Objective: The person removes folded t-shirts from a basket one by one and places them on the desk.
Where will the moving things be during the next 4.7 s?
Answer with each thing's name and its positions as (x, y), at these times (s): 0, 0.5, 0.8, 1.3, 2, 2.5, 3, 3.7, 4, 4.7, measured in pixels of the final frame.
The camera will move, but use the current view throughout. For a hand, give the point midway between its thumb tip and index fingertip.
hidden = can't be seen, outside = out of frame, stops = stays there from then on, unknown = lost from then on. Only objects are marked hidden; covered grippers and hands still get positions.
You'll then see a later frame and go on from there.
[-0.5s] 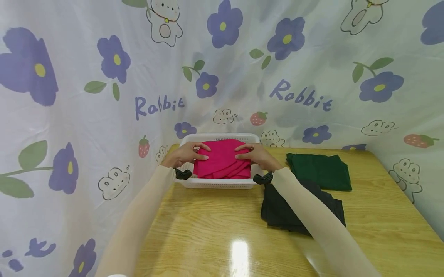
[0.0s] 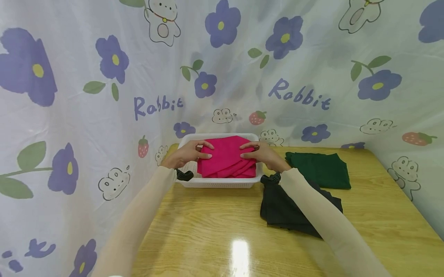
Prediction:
folded pink t-shirt: (227, 157) (235, 157) (241, 158) (254, 161) (274, 164) (287, 169) (304, 176) (332, 187) (342, 192) (363, 200)
left hand: (205, 154) (213, 152) (218, 154) (230, 156) (249, 158) (263, 163) (279, 170) (309, 182) (318, 186) (338, 192)
right hand: (233, 152) (243, 151) (249, 152) (263, 155) (284, 158) (298, 164) (315, 171) (344, 182) (354, 186) (375, 194)

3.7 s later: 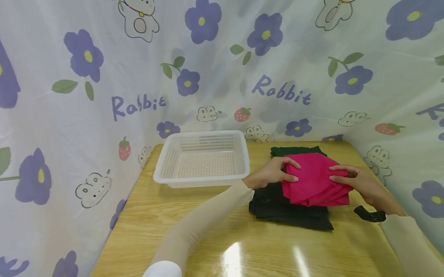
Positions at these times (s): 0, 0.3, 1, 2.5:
folded pink t-shirt: (315, 179) (324, 183) (343, 190) (352, 198)
left hand: (294, 175) (302, 179) (320, 184) (326, 195)
right hand: (326, 174) (335, 177) (353, 183) (355, 191)

